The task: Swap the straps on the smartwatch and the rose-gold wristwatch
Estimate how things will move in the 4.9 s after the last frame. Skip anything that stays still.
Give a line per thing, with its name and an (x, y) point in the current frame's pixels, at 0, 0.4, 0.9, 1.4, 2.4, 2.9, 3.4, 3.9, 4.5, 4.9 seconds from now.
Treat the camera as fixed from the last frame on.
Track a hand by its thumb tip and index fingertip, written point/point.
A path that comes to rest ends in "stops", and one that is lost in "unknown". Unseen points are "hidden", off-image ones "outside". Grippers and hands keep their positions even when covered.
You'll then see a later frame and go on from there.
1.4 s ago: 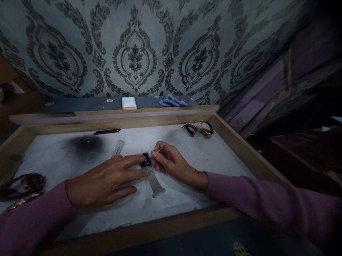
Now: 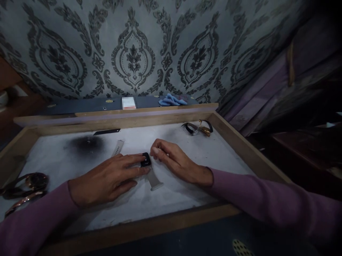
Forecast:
thin metal pin tool: (151, 160) (149, 163) (151, 160) (154, 158) (154, 161) (156, 164) stops
left hand: (134, 180)/(150, 172) (133, 179)/(150, 172) (134, 180)/(150, 172) (131, 183)/(150, 174) (133, 185)/(150, 175) (132, 185)/(151, 175) (133, 189)/(151, 175) stops
right hand: (153, 148)/(156, 159) (151, 164)/(148, 164) (151, 145)/(147, 153) (153, 148)/(154, 156) (156, 158)/(160, 161) (162, 162)/(160, 165) stops

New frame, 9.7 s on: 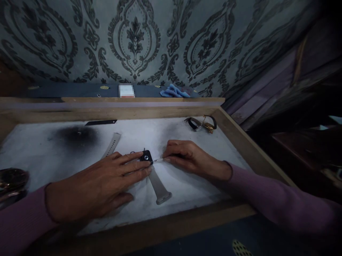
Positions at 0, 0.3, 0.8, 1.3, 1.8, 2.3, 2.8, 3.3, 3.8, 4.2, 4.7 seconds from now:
thin metal pin tool: (159, 159) (159, 160) (159, 161) (158, 162) (156, 163) (156, 163) (157, 156) (172, 157) (169, 159) (175, 156) (173, 151)
right hand: (164, 156)/(164, 163) (164, 157)/(163, 164) (163, 158)/(163, 165) (162, 158)/(162, 164) (160, 161)/(160, 166) (159, 161)/(161, 167) (161, 155)/(163, 161) (178, 151)/(186, 162) (176, 156)/(179, 165) (180, 154)/(177, 160) (174, 147)/(174, 155)

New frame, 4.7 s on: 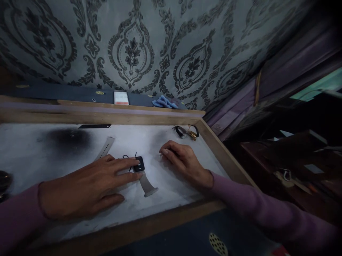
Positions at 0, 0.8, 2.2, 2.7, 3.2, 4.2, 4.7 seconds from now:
thin metal pin tool: (161, 154) (157, 155) (150, 157) (150, 159) (147, 163) stops
right hand: (162, 151)/(162, 157) (157, 144)/(159, 153) (150, 157)/(153, 164) (151, 153)/(154, 159) (147, 157)/(150, 162) (147, 170)/(150, 179) (147, 165)/(150, 170)

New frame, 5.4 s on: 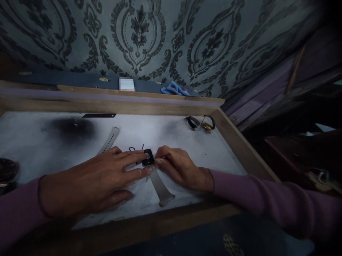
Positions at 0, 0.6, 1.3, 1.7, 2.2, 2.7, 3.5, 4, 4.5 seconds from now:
right hand: (156, 160)/(160, 165) (156, 162)/(158, 167) (153, 161)/(157, 169) (154, 156)/(156, 161) (153, 157)/(155, 163) (153, 158)/(154, 164) (153, 160)/(154, 164) (150, 162)/(152, 169) (152, 160)/(152, 165)

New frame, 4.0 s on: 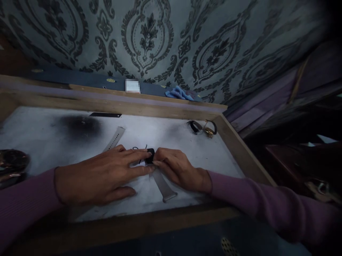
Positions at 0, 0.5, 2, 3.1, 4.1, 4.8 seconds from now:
black smartwatch body: (150, 156) (150, 156) (160, 146) (156, 151) (155, 155) (155, 155)
plain grey watch strap: (163, 185) (163, 185) (139, 127) (124, 119) (154, 132) (168, 123)
thin metal pin tool: (159, 159) (158, 159) hidden hidden hidden (154, 143)
left hand: (132, 184)/(155, 172) (132, 186)/(155, 171) (156, 139)/(149, 154) (123, 127)/(118, 130) (139, 134)/(136, 139) (142, 145)/(147, 142)
right hand: (154, 162)/(156, 168) (156, 160)/(156, 165) (155, 130)/(154, 150) (149, 155)/(151, 151) (154, 136)/(152, 142) (169, 116)/(164, 120)

